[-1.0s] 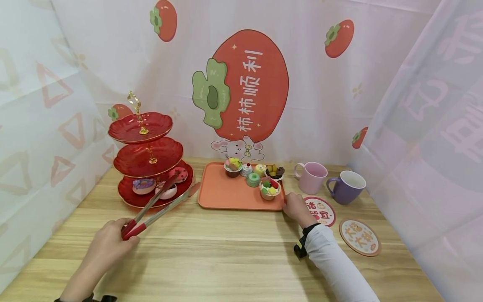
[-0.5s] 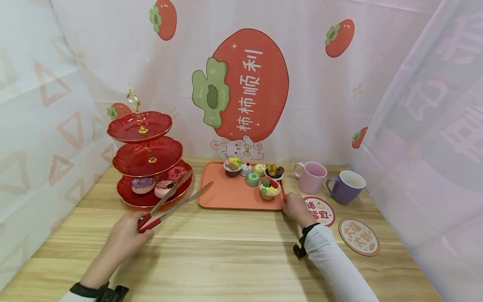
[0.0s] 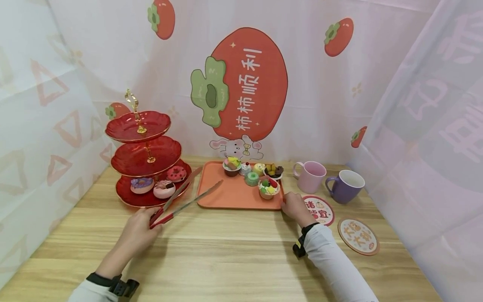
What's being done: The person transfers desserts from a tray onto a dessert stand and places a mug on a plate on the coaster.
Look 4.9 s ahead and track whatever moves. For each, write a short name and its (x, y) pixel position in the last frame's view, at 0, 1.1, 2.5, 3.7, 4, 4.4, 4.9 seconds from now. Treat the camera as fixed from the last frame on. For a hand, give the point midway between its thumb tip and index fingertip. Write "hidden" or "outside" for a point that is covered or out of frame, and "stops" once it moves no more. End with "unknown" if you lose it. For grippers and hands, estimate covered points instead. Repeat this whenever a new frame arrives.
metal tongs with red handle: (179, 203) (194, 193) (208, 186) (207, 187) (204, 188) (198, 189) (188, 188)
brown cupcake with yellow and pink fruit: (232, 166) (232, 166) (232, 166) (232, 165) (231, 164) (228, 164) (221, 160)
left hand: (155, 219) (174, 205) (190, 198) (190, 199) (188, 199) (180, 201) (169, 199)

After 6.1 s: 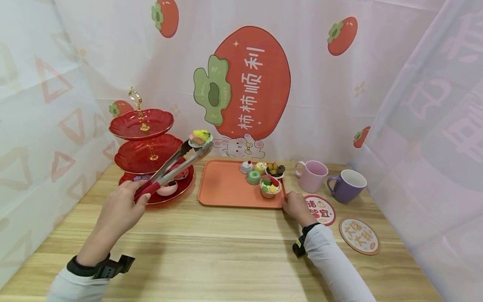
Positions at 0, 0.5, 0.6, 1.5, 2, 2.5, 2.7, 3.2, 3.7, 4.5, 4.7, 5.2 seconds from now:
metal tongs with red handle: (162, 176) (149, 171) (147, 171) (143, 170) (146, 171) (145, 172) (145, 170) (146, 166) (148, 171) (141, 182) (136, 185) (132, 187)
brown cupcake with yellow and pink fruit: (200, 140) (182, 134) (180, 134) (171, 138) (172, 139) (167, 148) (162, 153) (166, 150) stops
left hand: (142, 190) (127, 186) (125, 186) (120, 190) (122, 195) (124, 192) (122, 192) (122, 187) (126, 188) (118, 205) (114, 207) (108, 209)

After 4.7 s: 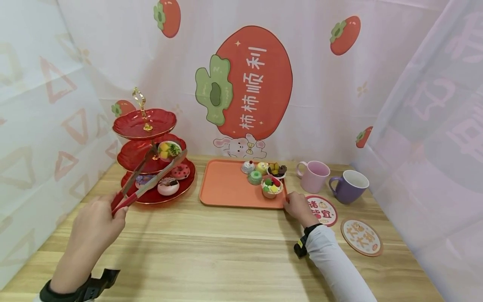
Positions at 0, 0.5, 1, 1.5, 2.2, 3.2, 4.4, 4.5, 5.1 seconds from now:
metal tongs with red handle: (138, 184) (134, 186) (135, 182) (136, 175) (129, 180) (123, 185) (121, 165) (120, 164) (114, 152)
left hand: (116, 205) (110, 207) (109, 203) (109, 196) (105, 197) (100, 206) (91, 185) (91, 183) (79, 166)

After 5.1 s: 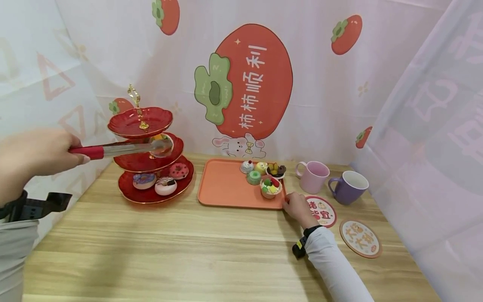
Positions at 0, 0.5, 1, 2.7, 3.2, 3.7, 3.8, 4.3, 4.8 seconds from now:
metal tongs with red handle: (109, 150) (97, 141) (97, 141) hidden (107, 177) (106, 176) (105, 176) (101, 182) (95, 187)
brown cupcake with yellow and pink fruit: (161, 144) (162, 153) (161, 155) hidden (160, 152) stops
left hand: (74, 164) (72, 144) (71, 141) unknown

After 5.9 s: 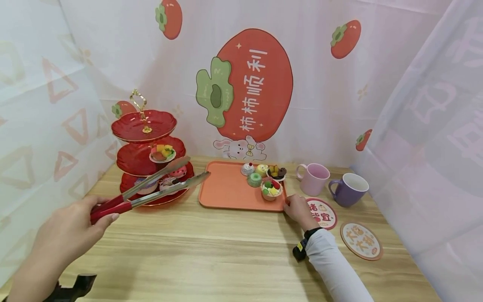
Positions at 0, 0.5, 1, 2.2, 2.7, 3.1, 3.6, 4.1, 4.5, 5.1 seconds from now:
metal tongs with red handle: (136, 196) (167, 195) (186, 197) (217, 205) (227, 203) (230, 202) (232, 202) (233, 204) (232, 204) (219, 205)
tan cupcake with red, green and yellow fruit: (271, 190) (271, 190) (271, 190) (271, 190) (271, 190) (271, 190) (271, 190) (271, 190) (271, 190) (261, 189)
left hand: (110, 212) (142, 208) (163, 209) (196, 213) (205, 212) (209, 211) (211, 212) (212, 212) (212, 213) (198, 215)

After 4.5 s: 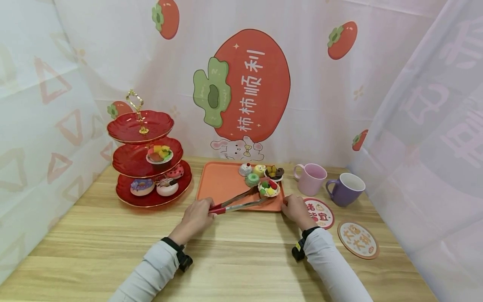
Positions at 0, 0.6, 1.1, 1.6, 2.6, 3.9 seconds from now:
metal tongs with red handle: (230, 205) (217, 206) (203, 207) (186, 207) (141, 205) (81, 211)
tan cupcake with red, green and yellow fruit: (269, 190) (259, 189) (246, 188) (235, 184) (199, 169) (145, 161)
left hand: (210, 214) (196, 216) (179, 217) (163, 220) (115, 223) (44, 231)

